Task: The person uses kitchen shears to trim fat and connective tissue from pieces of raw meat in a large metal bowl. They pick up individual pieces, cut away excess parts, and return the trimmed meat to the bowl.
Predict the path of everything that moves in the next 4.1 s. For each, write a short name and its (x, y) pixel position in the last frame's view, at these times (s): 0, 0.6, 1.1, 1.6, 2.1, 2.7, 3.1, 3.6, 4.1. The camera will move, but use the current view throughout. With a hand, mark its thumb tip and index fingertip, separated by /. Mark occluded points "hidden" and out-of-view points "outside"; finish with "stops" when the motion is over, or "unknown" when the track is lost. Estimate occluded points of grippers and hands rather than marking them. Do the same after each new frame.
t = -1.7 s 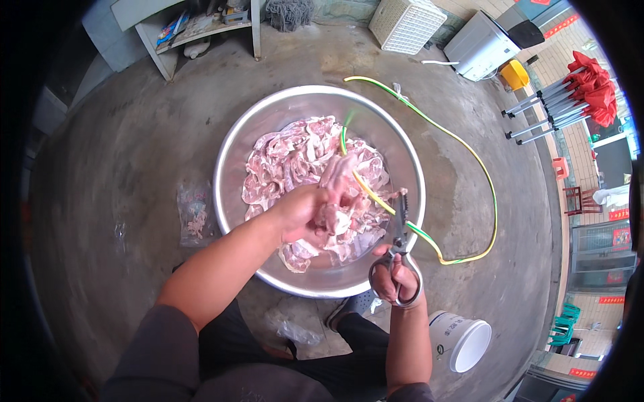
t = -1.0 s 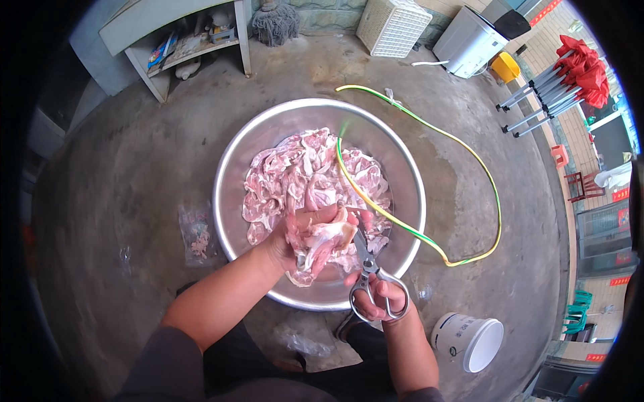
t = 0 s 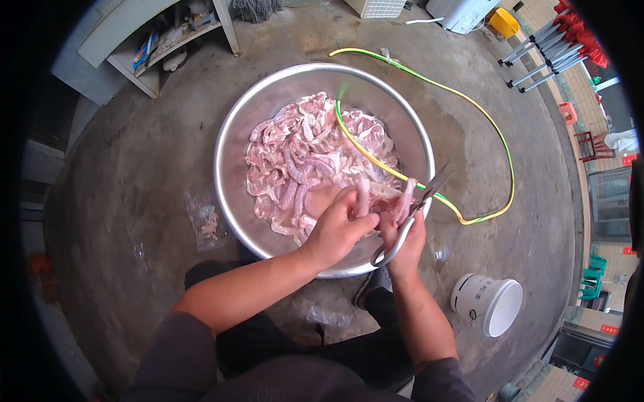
metal kitchen shears: (414, 211) (417, 215) (412, 215) (417, 218) (395, 214) (405, 215) (405, 207) (405, 205) (409, 204)
piece of raw meat: (384, 203) (384, 219) (377, 221) (386, 222) (353, 218) (365, 219) (372, 217) (354, 208) (361, 207)
left hand: (372, 219)/(371, 210) (203, 172)/(207, 165) (184, 209)/(180, 205) (202, 188)/(198, 191) (341, 227)/(344, 200) (334, 176)/(339, 182) (350, 212)/(370, 192) (355, 215)/(360, 200) (357, 212)/(363, 189)
right hand: (380, 212)/(395, 198) (391, 221)/(395, 209) (387, 225)/(390, 211) (385, 224)/(390, 214) (365, 227)/(377, 206) (373, 229)/(383, 208) (381, 215)/(378, 208) (394, 203)/(379, 206) (381, 213)/(388, 197)

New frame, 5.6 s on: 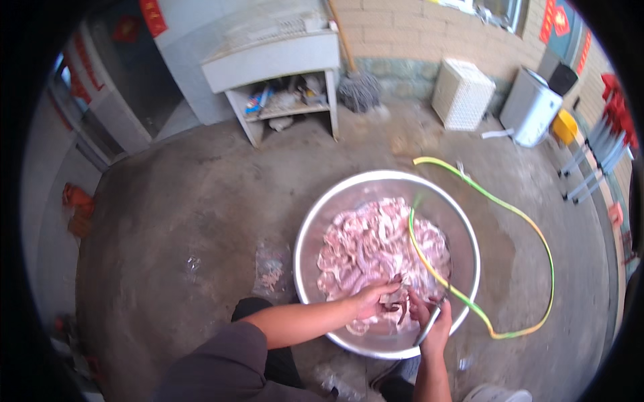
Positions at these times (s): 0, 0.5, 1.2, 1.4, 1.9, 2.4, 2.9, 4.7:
metal kitchen shears: (434, 316) (439, 305) (466, 315) (476, 325) (483, 340) (479, 338) (442, 308) (425, 310)
piece of raw meat: (395, 301) (299, 46) hidden hidden hidden hidden hidden hidden
piece of raw meat: hidden hidden hidden hidden hidden hidden (381, 274) (389, 264)
left hand: (395, 284)/(400, 281) (272, 54)/(300, 62) (350, 288)/(348, 290) (348, 303)/(349, 298) (416, 304)/(423, 298) (370, 312)/(369, 309) (375, 261)/(381, 267) (383, 255)/(394, 255)
right hand: (420, 304)/(430, 298) (429, 307)/(434, 302) (453, 316)/(455, 309) (462, 328)/(462, 322) (472, 346)/(470, 338) (467, 343)/(464, 337) (423, 311)/(431, 303) (417, 325)/(407, 311)

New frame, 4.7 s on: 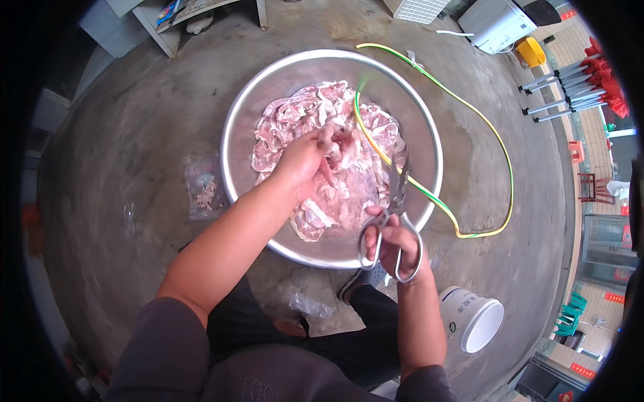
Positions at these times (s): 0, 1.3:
metal kitchen shears: (395, 211) (378, 219)
left hand: (330, 137)/(344, 137) (341, 144)/(354, 152)
right hand: (387, 232)/(370, 212) (380, 244)/(360, 219)

